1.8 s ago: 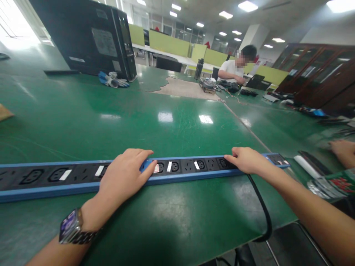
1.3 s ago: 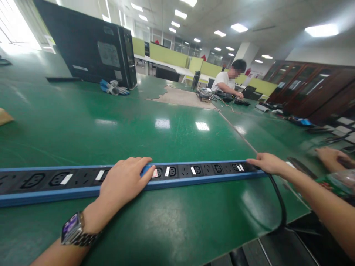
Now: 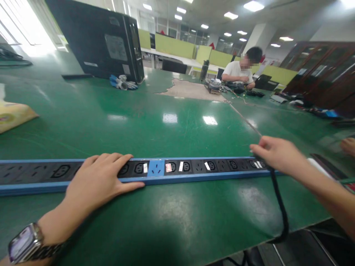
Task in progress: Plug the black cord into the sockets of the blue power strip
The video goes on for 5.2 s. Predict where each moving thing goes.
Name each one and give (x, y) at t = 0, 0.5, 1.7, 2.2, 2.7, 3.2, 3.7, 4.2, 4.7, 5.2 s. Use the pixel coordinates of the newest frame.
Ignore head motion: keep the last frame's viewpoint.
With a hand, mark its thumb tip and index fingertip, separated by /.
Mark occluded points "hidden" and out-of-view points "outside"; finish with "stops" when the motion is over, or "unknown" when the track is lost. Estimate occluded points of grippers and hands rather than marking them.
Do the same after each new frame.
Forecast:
black power cord with plug: (261, 155) (215, 162) (258, 141) (173, 169) (172, 171) (145, 127) (105, 182) (113, 176) (132, 173) (170, 169)
left hand: (140, 180)/(131, 157) (159, 184)/(144, 161) (160, 186)/(145, 164) (159, 186)/(145, 163) (150, 185)/(143, 174) (129, 142)/(150, 166) (110, 178)/(110, 204) (115, 176)/(111, 202) (136, 175)/(136, 204) (174, 169)/(171, 195)
right hand: (250, 145)/(261, 153) (208, 157)/(217, 163) (247, 138)/(260, 159) (171, 161)/(180, 172) (172, 158)/(183, 171) (196, 150)/(200, 155) stops

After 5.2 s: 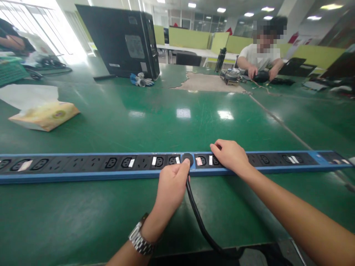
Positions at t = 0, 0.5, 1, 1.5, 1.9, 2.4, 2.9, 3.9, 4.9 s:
black power cord with plug: (187, 160) (232, 153) (232, 159) (278, 131) (289, 157) (281, 158) (343, 151) (284, 160) (246, 160)
left hand: (191, 159)/(188, 183) (243, 163)/(234, 177) (197, 157)/(192, 154) (192, 159)/(190, 153) stops
right hand: (213, 145)/(215, 152) (232, 140)/(232, 147) (231, 153)/(230, 155) (272, 131)/(267, 129) (286, 156)/(280, 154) (277, 156)/(273, 154) (339, 142)/(335, 155) (276, 148)/(286, 160) unknown

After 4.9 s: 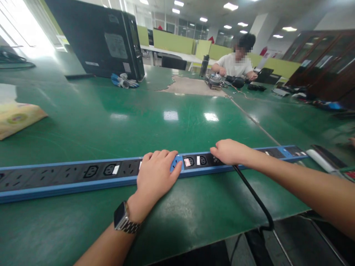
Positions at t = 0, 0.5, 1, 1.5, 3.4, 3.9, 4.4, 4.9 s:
black power cord with plug: (229, 158) (211, 159) (214, 161) (209, 132) hidden (171, 164) (174, 162) (176, 162)
left hand: (181, 162)/(177, 155) (181, 161)/(178, 155) (228, 190)/(224, 185) (214, 139)/(217, 156) unknown

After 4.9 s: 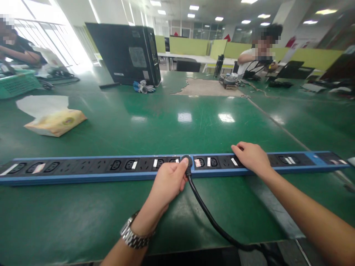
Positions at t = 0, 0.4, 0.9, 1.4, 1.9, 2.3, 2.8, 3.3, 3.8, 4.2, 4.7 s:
black power cord with plug: (186, 162) (186, 161) (188, 163) (225, 138) (231, 159) (226, 161) (217, 162) (229, 162) (277, 160) (277, 160) (312, 158)
left hand: (187, 159)/(184, 186) (189, 157)/(184, 181) (182, 149)/(175, 160) (179, 153)/(174, 158) stops
right hand: (233, 146)/(237, 155) (234, 146)/(237, 154) (230, 147)/(232, 152) (223, 147)/(209, 167) (233, 160)/(239, 175) (229, 164)/(234, 180) (214, 163)/(220, 143) (225, 162)/(240, 178) (280, 157)/(288, 170) (286, 155)/(293, 168) (310, 159)/(316, 167)

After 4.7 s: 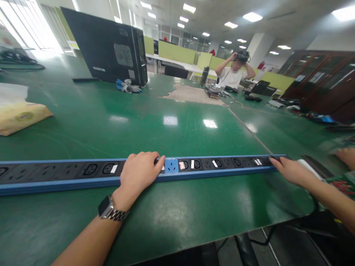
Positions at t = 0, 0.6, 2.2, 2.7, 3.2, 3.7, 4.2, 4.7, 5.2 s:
black power cord with plug: (273, 160) (280, 156) (179, 165) (171, 165) (170, 166) (141, 124) (122, 170) (168, 165) (171, 166)
left hand: (165, 157)/(158, 163) (164, 157)/(157, 164) (159, 155)/(157, 159) (153, 153)/(155, 154) (153, 172)/(157, 173) (136, 138)/(154, 165) (126, 167)/(121, 193) (174, 163)/(172, 192) (178, 166)/(172, 192)
right hand: (272, 161)/(276, 167) (282, 157)/(283, 168) (182, 159)/(196, 178) (167, 164)/(177, 178) (164, 165)/(178, 179) unknown

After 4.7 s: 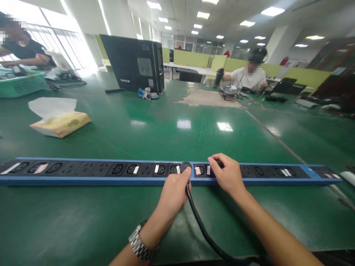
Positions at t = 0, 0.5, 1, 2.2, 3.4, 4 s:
black power cord with plug: (186, 168) (188, 169) (240, 150) (259, 159) (313, 156) (306, 169)
left hand: (192, 166)/(191, 195) (196, 169)/(190, 195) (175, 161)/(170, 160) stops
right hand: (210, 158)/(209, 162) (208, 158)/(207, 162) (229, 159)/(228, 147) (255, 160)/(256, 157) (310, 156)/(311, 154) (306, 165)/(307, 167)

